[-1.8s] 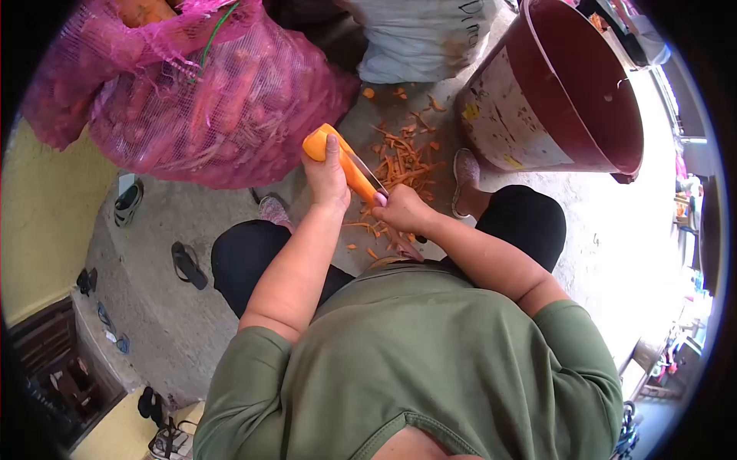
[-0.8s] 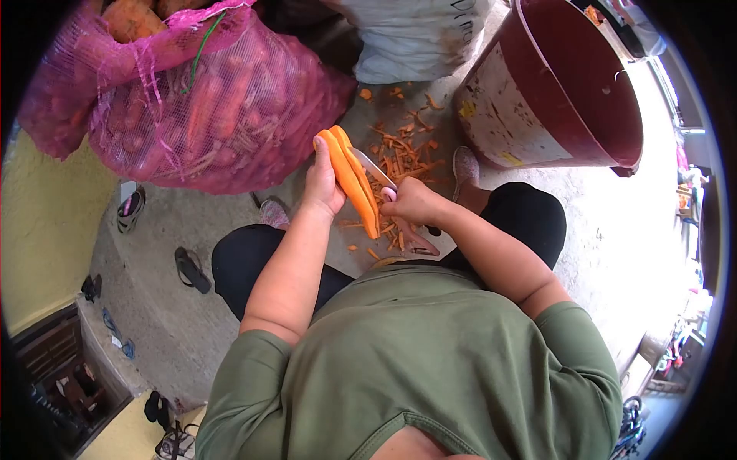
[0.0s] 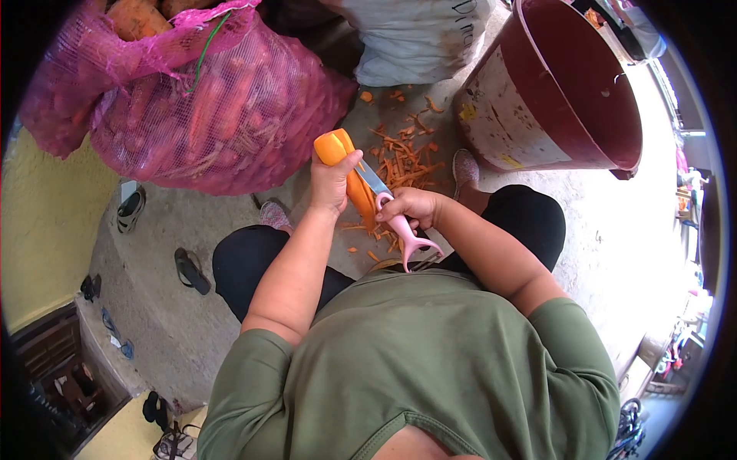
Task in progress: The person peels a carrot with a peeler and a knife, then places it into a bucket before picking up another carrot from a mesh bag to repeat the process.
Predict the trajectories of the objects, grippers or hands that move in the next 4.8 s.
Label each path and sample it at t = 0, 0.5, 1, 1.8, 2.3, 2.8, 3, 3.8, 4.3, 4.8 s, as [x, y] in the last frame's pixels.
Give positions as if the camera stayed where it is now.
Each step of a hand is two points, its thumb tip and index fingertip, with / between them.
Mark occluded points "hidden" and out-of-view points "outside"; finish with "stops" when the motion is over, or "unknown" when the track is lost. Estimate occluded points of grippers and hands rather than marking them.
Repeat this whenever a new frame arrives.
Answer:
peeled split carrot: [355, 181] [351, 186] [342, 177] [344, 173] stops
pink Y-shaped peeler: [403, 230] [394, 215] [409, 214] [405, 226] [400, 225] [370, 198] [402, 222] [413, 221] [397, 224] [396, 224]
left hand: [359, 154]/[339, 140] [358, 157]/[343, 146] [313, 138]/[338, 142] [327, 137]/[333, 138] [324, 135]/[317, 134] [330, 137]/[323, 140] [316, 136]/[328, 139] [318, 136]/[335, 138] [313, 137]/[334, 140] [325, 139]/[336, 141]
right hand: [379, 216]/[382, 220] [376, 185]/[377, 193] [385, 185]/[394, 197] [370, 193]/[389, 208] [367, 185]/[385, 199] [364, 193]/[381, 201] [369, 187]/[381, 203] [379, 184]/[389, 210] [368, 188]/[381, 203] [363, 190]/[377, 214]

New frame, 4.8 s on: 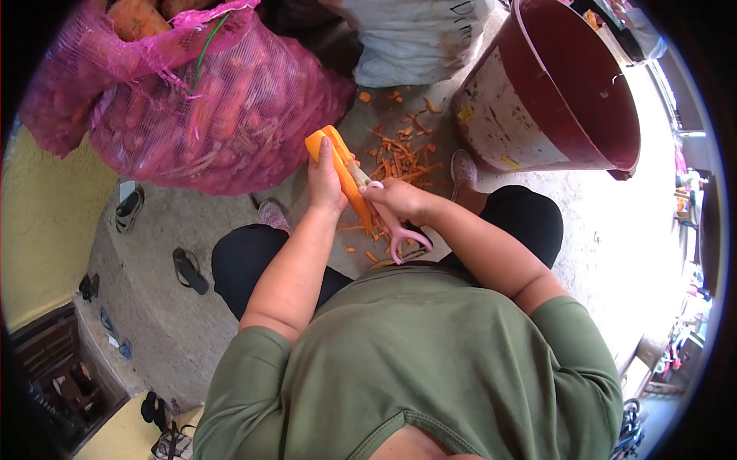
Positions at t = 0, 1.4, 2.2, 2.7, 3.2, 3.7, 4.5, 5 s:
black-handled knife: [362, 178] [377, 170] [368, 185] [367, 178] [370, 178] [364, 182] [366, 175] [363, 180]
left hand: [323, 139]/[334, 141] [324, 139]/[333, 144] [321, 137]/[333, 138] [324, 136]/[328, 135] [340, 140]/[327, 134] [335, 144]/[330, 144] [330, 136]/[337, 139] [332, 138]/[335, 141]
right hand: [361, 190]/[375, 214] [373, 181]/[384, 201] [366, 198]/[381, 223] [377, 186]/[387, 191] [377, 190]/[386, 193] [372, 196]/[383, 198] [375, 189]/[385, 194] [363, 196]/[375, 202]

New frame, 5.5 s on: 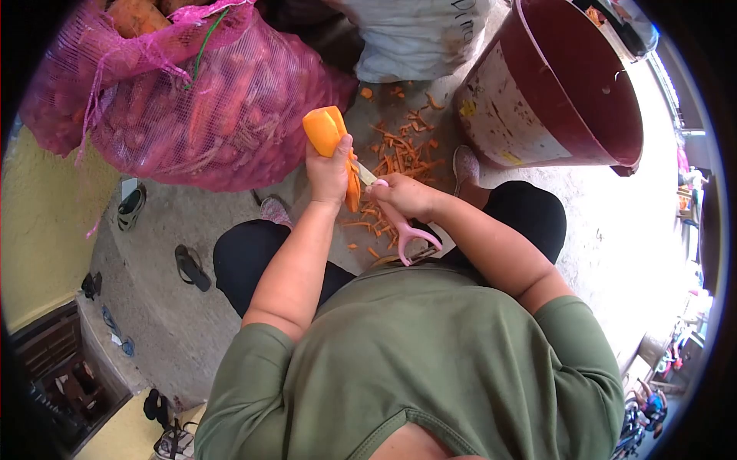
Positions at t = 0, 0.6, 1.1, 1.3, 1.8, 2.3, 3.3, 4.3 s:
peeled split carrot: [341, 149] [338, 158] [335, 158] [333, 161] [331, 155] [332, 157] [327, 154] [329, 160]
pink Y-shaped peeler: [400, 222] [393, 212] [390, 227] [381, 227] [383, 227] [369, 195] [389, 233] [370, 202]
left hand: [342, 134]/[336, 134] [308, 130]/[339, 134] [310, 130]/[333, 137] [311, 134]/[327, 140] [313, 130]/[316, 134] [318, 134]/[318, 140] [302, 131]/[325, 136] [308, 134]/[316, 144]
right hand: [368, 191]/[374, 205] [374, 177]/[385, 185] [368, 190]/[384, 201] [363, 191]/[380, 200] [363, 189]/[379, 197] [363, 193]/[381, 196] [366, 198]/[383, 206] [364, 199]/[384, 199]

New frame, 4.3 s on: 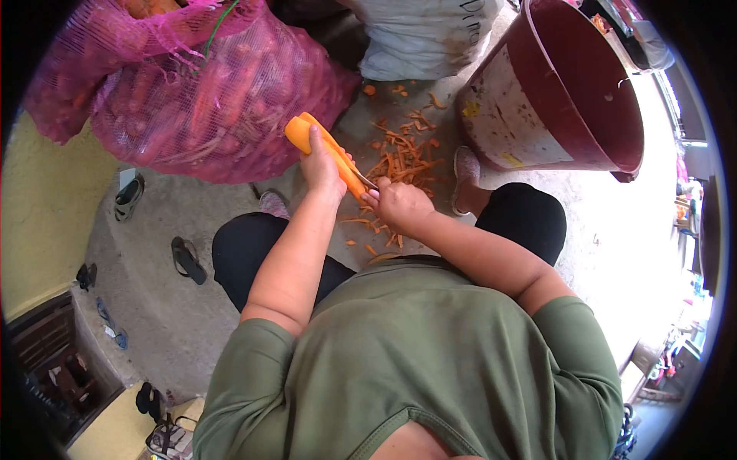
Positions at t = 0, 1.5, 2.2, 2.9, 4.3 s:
peeled split carrot: [333, 154] [319, 143] [328, 148] [324, 143] [313, 147]
pink Y-shaped peeler: [373, 198] [389, 229] [392, 222] [385, 228] [366, 193]
left hand: [313, 127]/[321, 137] [296, 121]/[307, 124] [316, 124]/[322, 133] [306, 120]/[327, 128] [298, 128]/[301, 136]
right hand: [367, 195]/[387, 195] [369, 194]/[388, 204] [374, 190]/[392, 202] [364, 193]/[384, 217] [358, 191]/[378, 191]

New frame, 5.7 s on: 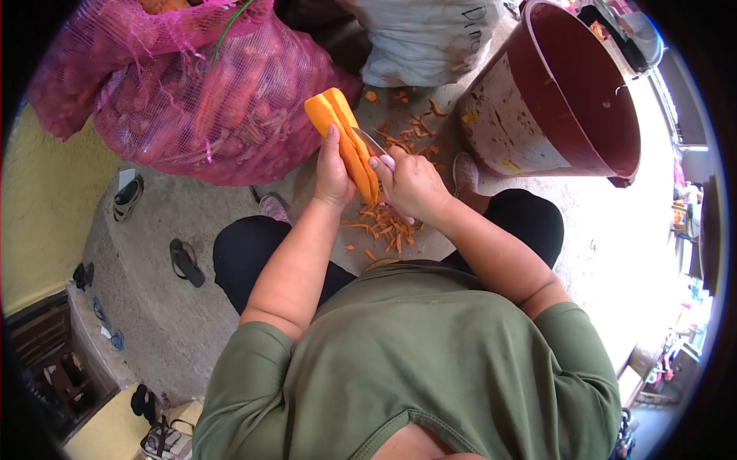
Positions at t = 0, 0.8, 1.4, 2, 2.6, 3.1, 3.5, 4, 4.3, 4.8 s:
peeled split carrot: [347, 144] [348, 148] [356, 148] [348, 149] [348, 146] [354, 143] [351, 153] [353, 147] [360, 151] [364, 158]
black-handled knife: [377, 147] [386, 152] [379, 162] [372, 140] [383, 159] [379, 164] [388, 154] [369, 157] [379, 144] [386, 155]
pink Y-shaped peeler: [391, 190] [402, 200] [392, 208] [389, 193] [408, 211] [393, 209] [402, 208] [379, 214] [383, 206] [388, 209]
left hand: [319, 127]/[354, 126] [314, 125]/[355, 129] [336, 131]/[348, 123] [310, 127]/[353, 127] [318, 129]/[346, 122] [343, 133]/[341, 119] [322, 126]/[356, 130] [334, 129]/[359, 135] [336, 131]/[369, 134] [350, 133]/[360, 130]
right hand: [375, 161]/[393, 173] [386, 167]/[400, 179] [374, 179]/[391, 187] [370, 153]/[388, 167] [385, 173]/[403, 187] [377, 179]/[393, 186] [387, 169]/[401, 189] [368, 166]/[376, 196] [385, 150]/[386, 182] [379, 167]/[391, 188]

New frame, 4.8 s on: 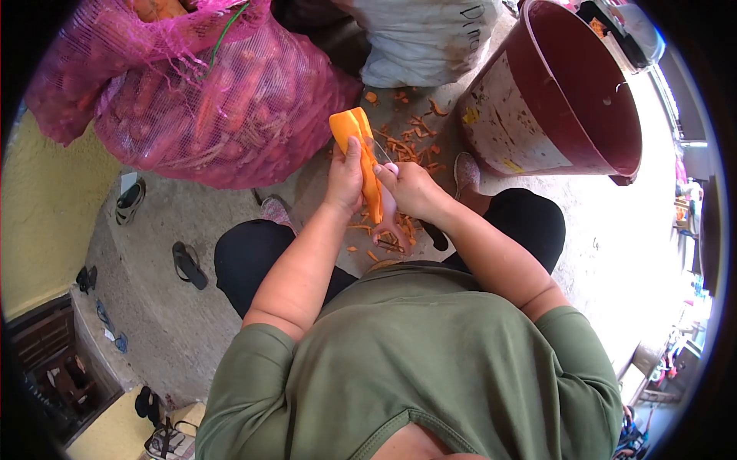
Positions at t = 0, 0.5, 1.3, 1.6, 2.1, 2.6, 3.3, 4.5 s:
peeled split carrot: [363, 160] [359, 161] [362, 185] [366, 201] [371, 195] [365, 182] [355, 162] hidden
black-handled knife: [385, 156] [386, 158] [488, 164] [495, 146] [411, 196] [393, 179] [375, 180] [425, 168]
pink Y-shaped peeler: [388, 210] [390, 211] [420, 170] [427, 176] [455, 205] [411, 190] [386, 226] [429, 204]
left hand: [349, 136]/[359, 132] [343, 134]/[351, 134] [357, 147]/[378, 176] [370, 167]/[383, 196] [381, 176]/[375, 173] [350, 148]/[377, 170] [330, 148]/[363, 145] outside
right hand: [379, 169]/[390, 190] [386, 170]/[395, 183] [414, 173]/[429, 167] [422, 181]/[435, 169] [425, 205]/[442, 200] [402, 191]/[427, 196] [377, 198]/[391, 203] [420, 185]/[429, 194]

